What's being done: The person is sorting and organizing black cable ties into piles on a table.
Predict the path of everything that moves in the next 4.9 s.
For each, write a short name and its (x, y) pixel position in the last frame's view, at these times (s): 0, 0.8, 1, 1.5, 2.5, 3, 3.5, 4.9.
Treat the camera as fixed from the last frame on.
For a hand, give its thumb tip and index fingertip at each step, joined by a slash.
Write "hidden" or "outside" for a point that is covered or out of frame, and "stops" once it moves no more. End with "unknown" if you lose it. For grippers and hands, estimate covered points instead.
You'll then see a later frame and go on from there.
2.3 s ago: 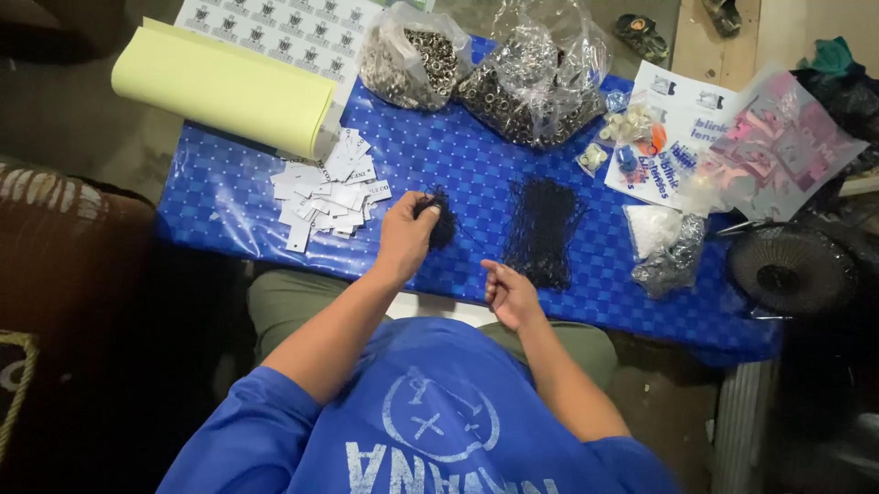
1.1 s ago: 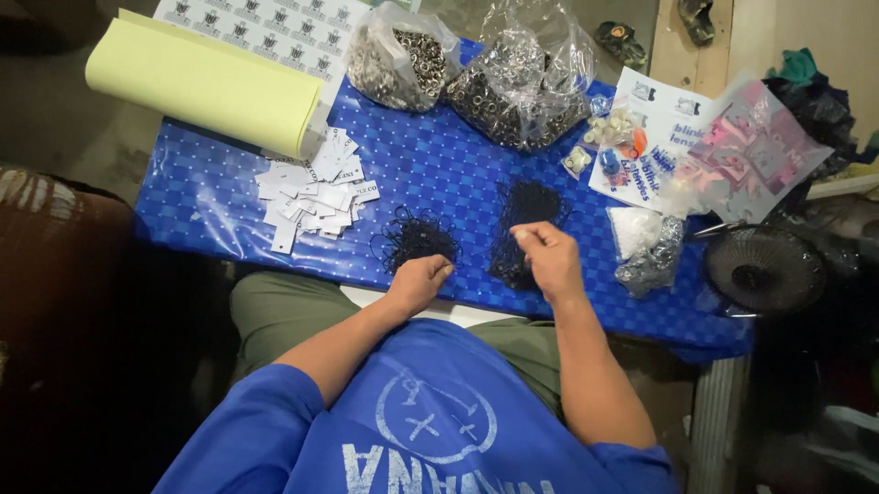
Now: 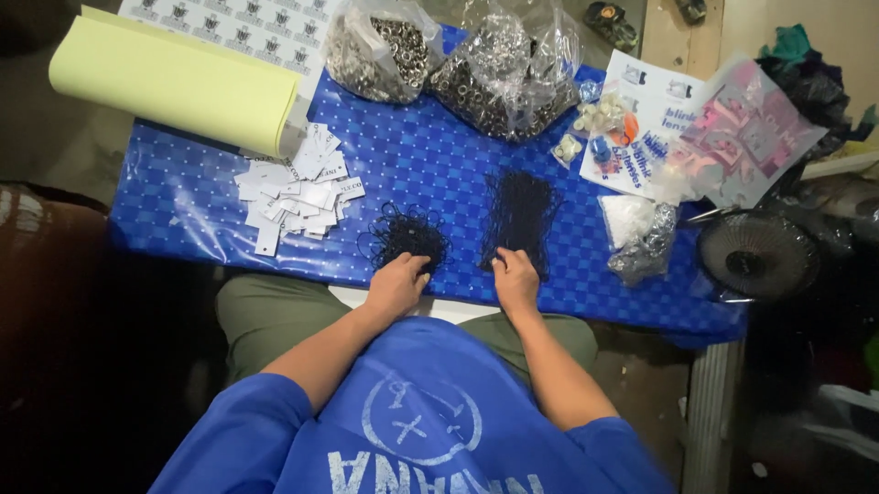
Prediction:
single black cable tie: hidden hidden hidden (445, 241) (458, 257) (468, 254) (468, 262) (491, 249)
left hand: (424, 278)/(428, 261) (404, 255)/(403, 236) (407, 239)/(408, 225) (439, 239)/(429, 240) (453, 271)/(458, 232) (436, 252)/(438, 261) (409, 251)/(401, 240) (418, 290)/(418, 262)
right hand: (496, 260)/(498, 251) (448, 270)/(446, 258) (432, 269)/(429, 257) (453, 254)/(451, 241) (465, 255)/(463, 252) (483, 253)/(481, 247) (468, 260)/(474, 263) (498, 259)/(495, 252)

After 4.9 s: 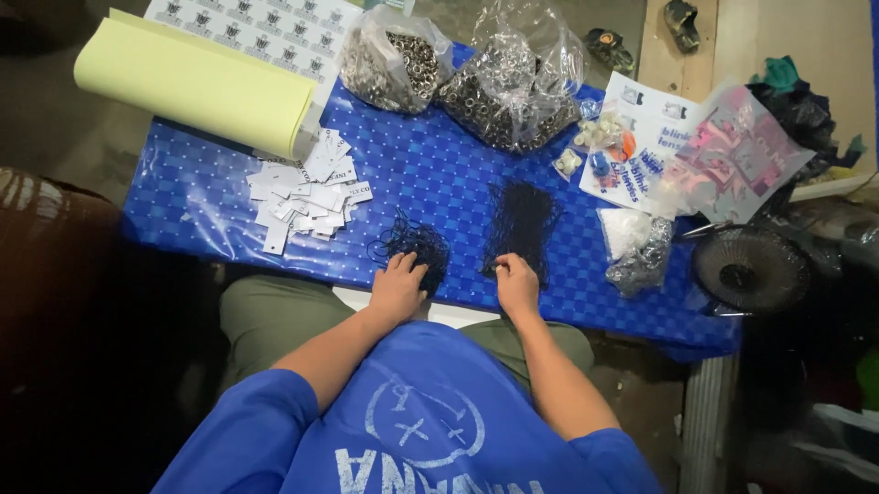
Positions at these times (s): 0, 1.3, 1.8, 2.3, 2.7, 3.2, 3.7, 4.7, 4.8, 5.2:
tangled bunch of black cable ties: (418, 254) (437, 241) (450, 228) (472, 230) (480, 231) (469, 232) (453, 220) (411, 239) stops
left hand: (423, 294)/(424, 268) (426, 234)/(429, 225) (443, 224)/(444, 214) (468, 226)/(469, 214) (475, 227)/(476, 215) (465, 225)/(465, 216) (446, 215)/(445, 204) (407, 290)/(417, 260) stops
right hand: (502, 267)/(499, 261) (461, 268)/(458, 265) (456, 272)/(457, 265) (440, 265)/(434, 272) (436, 261)/(433, 265) (430, 262)/(429, 260) (431, 267)/(432, 258) (459, 281)/(455, 272) (452, 290)/(445, 280) (463, 286)/(460, 274)

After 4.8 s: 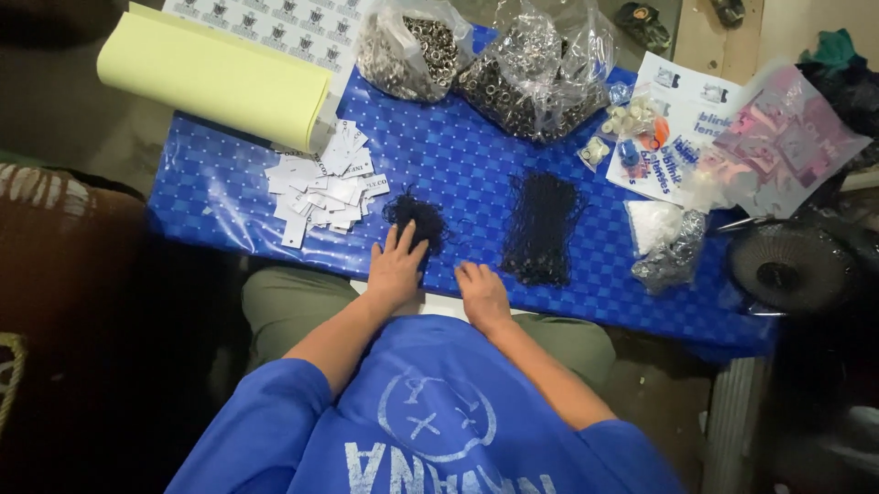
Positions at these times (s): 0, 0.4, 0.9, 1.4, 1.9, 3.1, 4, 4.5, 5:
single black cable tie: hidden (460, 257) (468, 259) (538, 193) (526, 246) hidden hidden hidden hidden
single black cable tie: hidden hidden hidden hidden hidden (468, 290) (561, 237) (600, 158) (534, 237)
left hand: (417, 277)/(424, 244) (419, 278)/(424, 244) (420, 284)/(425, 245) (420, 287)/(425, 245) (425, 289)/(428, 245) (424, 289)/(428, 245) (426, 285)/(429, 246) (419, 255)/(426, 247) (420, 260)/(420, 243)
right hand: (465, 280)/(457, 270) (476, 276)/(474, 263) (474, 278)/(480, 280) (544, 180)/(542, 176) (532, 254)/(532, 251) (460, 296)/(470, 281) (560, 234)/(564, 235) (604, 155)/(609, 147) (537, 243)/(541, 239)

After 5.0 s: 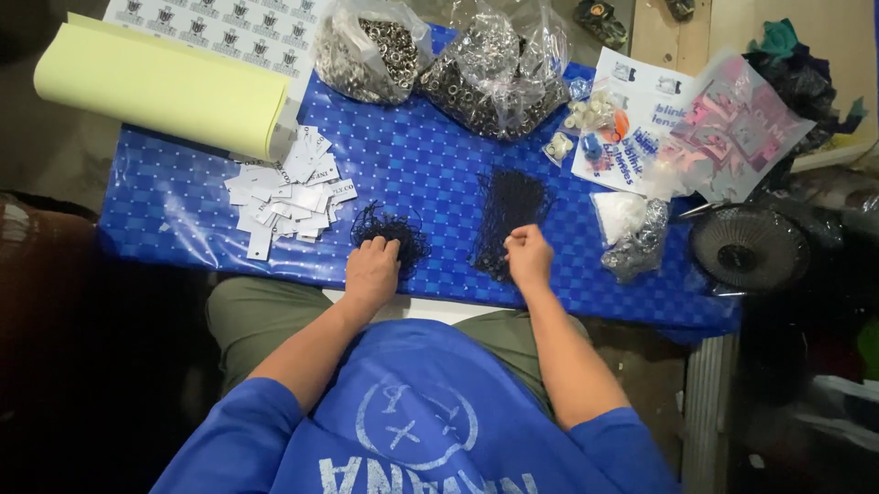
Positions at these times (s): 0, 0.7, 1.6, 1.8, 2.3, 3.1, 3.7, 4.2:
tangled bunch of black cable ties: (390, 239) (399, 244) (417, 234) (439, 231) (458, 229) stops
single black cable tie: (507, 235) (498, 253) hidden hidden hidden hidden hidden hidden
left hand: (394, 265)/(394, 247) (399, 243)/(390, 244) (408, 242)/(411, 225) (423, 237)/(433, 219) (441, 237)/(452, 216) stops
right hand: (511, 240)/(515, 237) (500, 262)/(504, 254) (447, 281)/(446, 274) (440, 265)/(443, 250) (433, 254)/(426, 243) (439, 255)/(443, 252) (440, 263)/(437, 255) (434, 263)/(441, 257)

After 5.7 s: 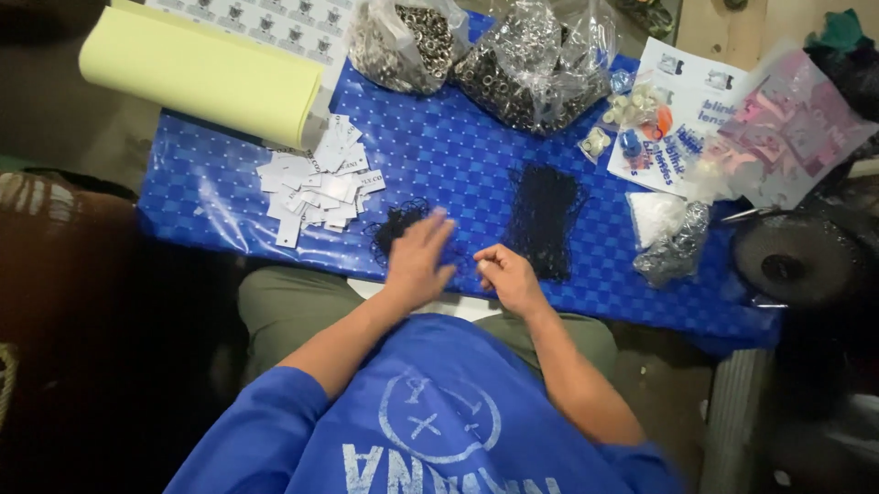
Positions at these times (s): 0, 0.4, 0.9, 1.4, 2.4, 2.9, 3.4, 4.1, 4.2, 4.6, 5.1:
single black cable tie: (471, 257) (530, 233) (553, 210) (522, 253) hidden hidden hidden hidden hidden hidden hidden
single black cable tie: hidden hidden hidden hidden (449, 247) (448, 260) (455, 265) (484, 286) (502, 257) (563, 189) (534, 233)
left hand: (451, 267)/(453, 223) (456, 270)/(456, 269) (446, 261)/(454, 243) (445, 254)/(443, 256) (443, 245)/(438, 246) (448, 252)/(451, 254) (452, 262)/(449, 257) (442, 268)/(437, 258) (449, 267)/(443, 261) (431, 245)/(428, 236) (410, 251)/(392, 217)
right hand: (482, 265)/(476, 259) (538, 229)/(534, 225) (557, 215)/(554, 215) (525, 262)/(526, 258) (498, 257)/(495, 264) (472, 263)/(473, 252) (460, 271)/(472, 282) (490, 290)/(490, 279) (506, 254)/(507, 248) (571, 179)/(576, 175) (528, 246)/(540, 237)

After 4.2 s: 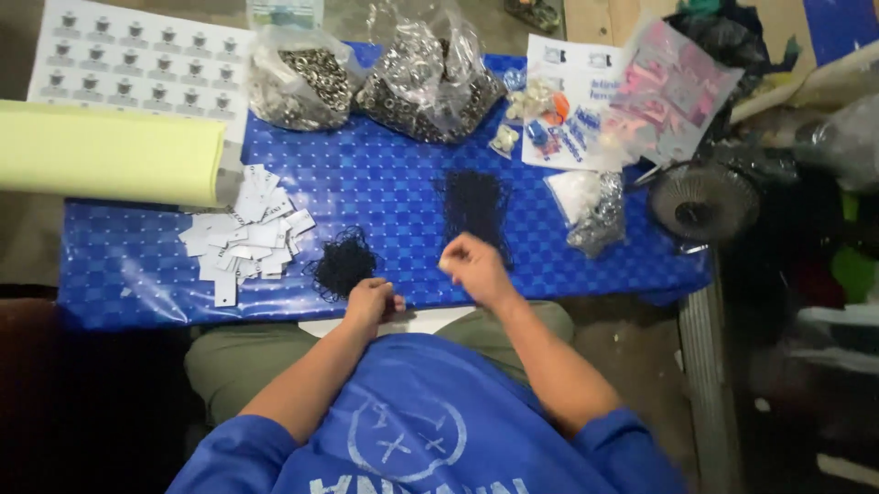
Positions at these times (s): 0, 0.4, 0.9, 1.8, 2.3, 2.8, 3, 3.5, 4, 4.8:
tangled bunch of black cable ties: (345, 265) (344, 260) (352, 261) (378, 256) (386, 260) (406, 263) (406, 265) (400, 268) (401, 277) (402, 278)
single black cable tie: (441, 265) (481, 190) (470, 236) hidden hidden hidden hidden hidden hidden hidden
single black cable tie: hidden hidden hidden hidden hidden hidden (419, 264) (427, 262) (443, 258) (506, 195)
left hand: (399, 287)/(393, 282) (370, 269)/(367, 262) (354, 281)/(329, 252) (366, 247)/(368, 235) (396, 256)/(393, 242) (416, 261)/(419, 251) (421, 259)/(419, 252) (408, 267)/(404, 259) (420, 276)/(411, 264) (418, 275)/(410, 266)
right hand: (443, 261)/(443, 256) (484, 179)/(488, 175) (468, 249)/(476, 238) (416, 270)/(414, 260) (431, 273)/(427, 267) (427, 265)/(425, 254) (420, 267)/(416, 263) (439, 264)/(435, 255) (453, 255)/(449, 248) (512, 187)/(505, 183)

